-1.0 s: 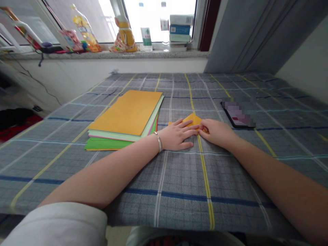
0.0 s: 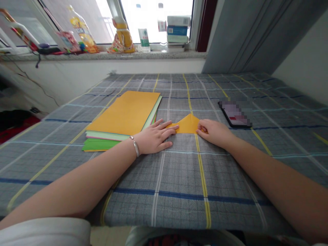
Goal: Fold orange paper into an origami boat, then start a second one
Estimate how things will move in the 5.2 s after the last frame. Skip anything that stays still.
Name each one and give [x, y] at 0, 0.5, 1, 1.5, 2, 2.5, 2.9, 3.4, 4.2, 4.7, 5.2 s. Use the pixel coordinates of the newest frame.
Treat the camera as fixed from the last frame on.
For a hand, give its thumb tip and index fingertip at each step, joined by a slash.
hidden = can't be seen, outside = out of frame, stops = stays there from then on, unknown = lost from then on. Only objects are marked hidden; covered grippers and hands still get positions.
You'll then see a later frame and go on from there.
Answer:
folded orange paper: [190, 125] [190, 125] [191, 125] [192, 125] [194, 123] [199, 122] [200, 127] [198, 125] [194, 126] [199, 121] [202, 119]
left hand: [173, 144]/[177, 133] [162, 141]/[167, 134] [166, 135]/[171, 130] [176, 131]/[172, 129] [185, 131]/[178, 122] [179, 126]/[183, 126] [183, 134]/[187, 127] [180, 132]/[180, 127] [180, 132]/[180, 130] [183, 135]/[186, 132] [185, 137]/[189, 128]
right hand: [198, 131]/[201, 131] [199, 131]/[201, 131] [212, 133]/[217, 131] [219, 131]/[218, 133] [210, 130]/[209, 124] [216, 119]/[213, 119] [216, 121]/[210, 121] [213, 122]/[213, 119] [200, 138]/[195, 134] [194, 141]/[189, 138] [191, 136]/[195, 137]

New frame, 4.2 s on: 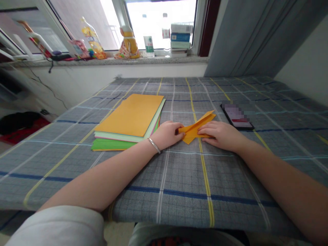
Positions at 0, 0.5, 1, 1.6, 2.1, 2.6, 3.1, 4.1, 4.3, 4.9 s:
folded orange paper: [197, 128] [201, 123] [204, 121] [206, 120] [206, 120] [206, 121] [205, 121] [203, 125] [203, 126] [205, 122]
left hand: [183, 134]/[183, 132] [186, 137]/[189, 134] [188, 138]/[192, 130] [193, 139]/[193, 131] [191, 140]/[195, 138] [190, 143]/[193, 141] [188, 144]/[192, 142] [184, 145]/[190, 144] [184, 145]/[188, 145] [188, 141]/[195, 136]
right hand: [203, 139]/[198, 136] [197, 142]/[192, 139] [194, 137]/[198, 138] [195, 136]/[197, 138] [197, 135]/[199, 136] [199, 138]/[194, 143] [204, 138]/[196, 143] [209, 139]/[199, 141] [210, 138]/[203, 142] [200, 141]/[197, 139]

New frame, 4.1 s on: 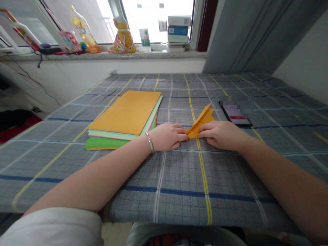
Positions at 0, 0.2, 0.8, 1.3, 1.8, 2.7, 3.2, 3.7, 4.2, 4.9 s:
folded orange paper: [201, 122] [201, 123] [203, 119] [204, 124] [203, 121] [192, 121] [184, 118] [178, 119] stops
left hand: [182, 143]/[188, 142] [182, 143]/[186, 142] [186, 138]/[193, 133] [190, 142]/[194, 135] [191, 142]/[197, 126] [186, 135]/[192, 132] [191, 137]/[193, 136] [190, 138]/[192, 136] [188, 137]/[188, 140] [187, 142]/[195, 140]
right hand: [207, 136]/[197, 139] [208, 136]/[201, 139] [198, 138]/[194, 136] [210, 122]/[212, 116] [211, 113]/[209, 111] [197, 130]/[196, 118] [197, 133]/[189, 121] [195, 145]/[197, 137] [194, 136]/[198, 138] [199, 132]/[200, 133]

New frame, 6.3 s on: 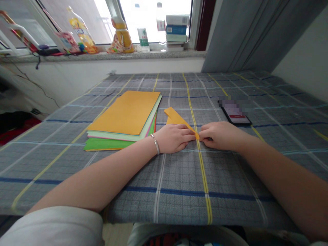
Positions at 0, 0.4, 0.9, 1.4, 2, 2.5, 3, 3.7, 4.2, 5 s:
folded orange paper: [178, 120] [178, 121] [177, 119] [178, 120] [179, 120] [183, 125] [179, 115] [191, 134] [189, 134] [184, 127]
right hand: [206, 139]/[208, 144] [208, 140]/[210, 145] [204, 139]/[205, 143] [206, 140]/[209, 144] [201, 138]/[203, 139] [191, 137]/[195, 131] [195, 131]/[200, 131] [199, 126]/[193, 121] [196, 126]/[190, 115] [197, 133]/[193, 130]

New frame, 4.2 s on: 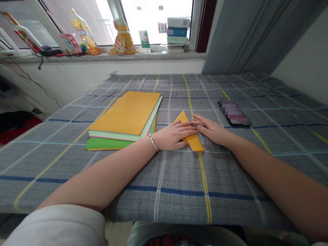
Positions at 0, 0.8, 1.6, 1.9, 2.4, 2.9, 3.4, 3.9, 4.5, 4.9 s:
folded orange paper: [190, 135] [184, 128] stops
left hand: [186, 144]/[198, 133] [188, 136]/[190, 126] [187, 134]/[192, 132] [187, 134]/[191, 132] [186, 134]/[187, 135] [187, 135]/[188, 135] [188, 135]/[194, 133] [188, 136]/[193, 131] [187, 136]/[191, 131] [187, 136]/[194, 132]
right hand: [197, 127]/[190, 116] [197, 134]/[193, 130] [200, 134]/[192, 136] [199, 142]/[193, 136] [195, 131]/[195, 134] [194, 131]/[194, 132] [197, 129]/[193, 126] [199, 128]/[196, 126] [200, 133]/[194, 131] [199, 133]/[191, 131]

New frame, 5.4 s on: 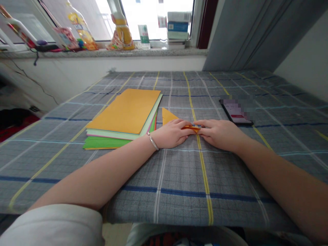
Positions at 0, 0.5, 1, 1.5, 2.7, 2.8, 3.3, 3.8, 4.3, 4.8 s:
folded orange paper: [184, 125] [183, 124] [182, 124] [182, 123] [187, 125] [187, 123] [194, 110] [195, 119] [195, 117] [196, 116]
left hand: [189, 137]/[197, 133] [187, 138]/[193, 134] [184, 137]/[189, 136] [184, 136]/[187, 136] [186, 132]/[188, 116] [184, 129]/[187, 114] [187, 125]/[190, 107] [187, 134]/[193, 133] [193, 139]/[195, 128] [194, 140]/[194, 130]
right hand: [202, 134]/[196, 133] [206, 135]/[203, 136] [206, 135]/[203, 137] [209, 127]/[205, 132] [193, 128]/[198, 129] [196, 124]/[201, 125] [202, 124]/[200, 125] [198, 138]/[196, 138] [193, 137]/[194, 140] [191, 135]/[191, 137]

